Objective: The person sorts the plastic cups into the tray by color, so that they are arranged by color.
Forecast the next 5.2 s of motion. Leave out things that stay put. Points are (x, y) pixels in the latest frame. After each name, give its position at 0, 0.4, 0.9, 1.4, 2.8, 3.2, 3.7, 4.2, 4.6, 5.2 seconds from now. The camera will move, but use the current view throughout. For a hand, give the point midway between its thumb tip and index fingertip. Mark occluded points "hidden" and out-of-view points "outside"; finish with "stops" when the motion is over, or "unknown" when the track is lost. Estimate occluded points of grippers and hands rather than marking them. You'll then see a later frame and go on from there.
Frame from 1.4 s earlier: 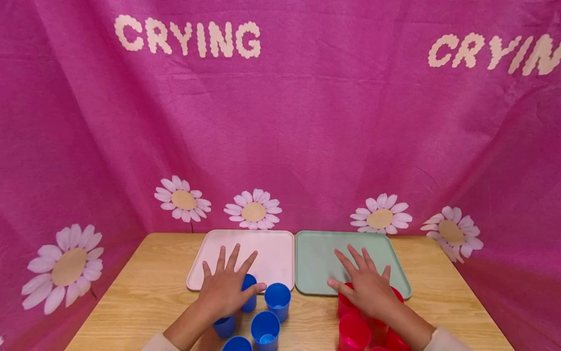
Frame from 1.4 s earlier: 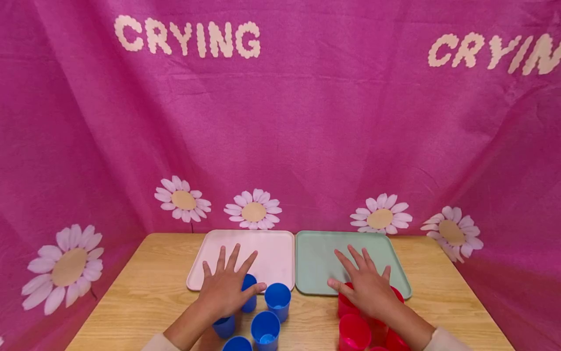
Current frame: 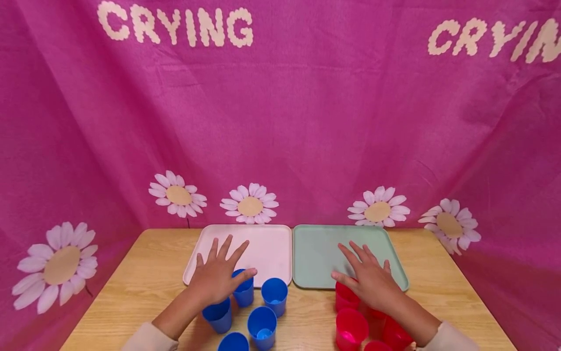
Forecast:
red plastic cup: (397, 335) (397, 335) (397, 335) (397, 335) (403, 327) (410, 324) (395, 289) (337, 250) (303, 232) (265, 228)
left hand: (257, 251) (239, 245) (218, 249) (202, 256) (197, 266) stops
right hand: (337, 255) (348, 257) (364, 264) (380, 274) (402, 313) (411, 308) (393, 277) (339, 239) (305, 220) (269, 217)

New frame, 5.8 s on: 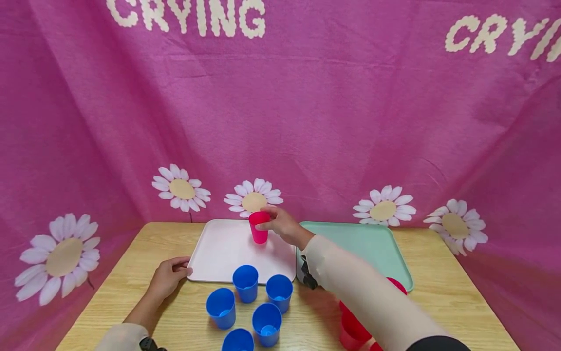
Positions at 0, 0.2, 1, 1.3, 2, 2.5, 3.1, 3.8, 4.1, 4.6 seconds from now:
right hand: (262, 215) (262, 217) (263, 217) (265, 214) (274, 212) (282, 215) (305, 225) (345, 240) (365, 247) (382, 259)

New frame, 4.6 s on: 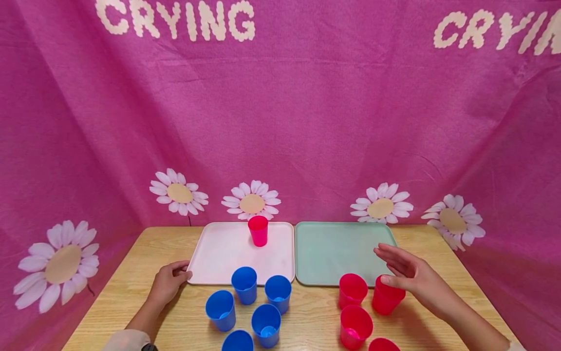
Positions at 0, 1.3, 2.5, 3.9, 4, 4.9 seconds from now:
red plastic cup: (387, 295) (388, 293) (379, 271) (299, 248) (294, 250) (264, 255)
right hand: (378, 257) (381, 280) (374, 258) (298, 239) (293, 240) (263, 246)

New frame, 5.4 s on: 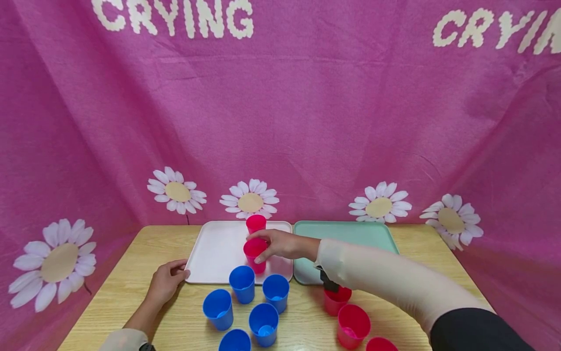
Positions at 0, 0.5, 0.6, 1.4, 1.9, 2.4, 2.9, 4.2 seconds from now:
right hand: (256, 247) (255, 247) (255, 247) (265, 238) (283, 239) (304, 243) (324, 261) (334, 286)

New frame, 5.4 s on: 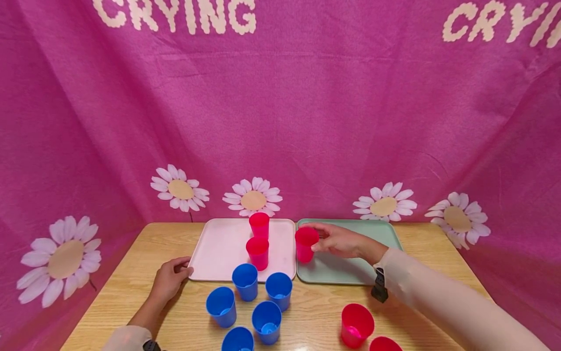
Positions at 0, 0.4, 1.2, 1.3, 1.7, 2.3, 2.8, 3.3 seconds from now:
red plastic cup: (306, 244) (296, 231) (284, 223) stops
right hand: (307, 235) (298, 221) (285, 213) (285, 213) (283, 212) (290, 211) (305, 218) (320, 231)

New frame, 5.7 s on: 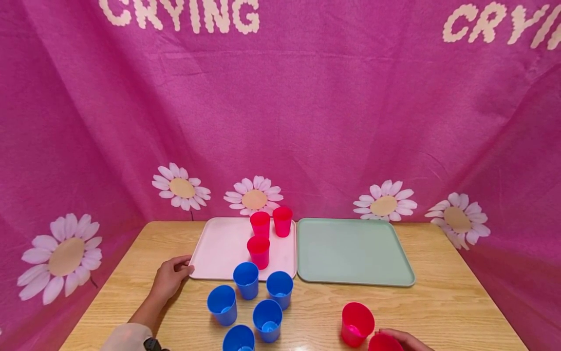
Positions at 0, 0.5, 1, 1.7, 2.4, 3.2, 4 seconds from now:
red plastic cup: hidden hidden (402, 323) (378, 278) (335, 253) (304, 240) (287, 238)

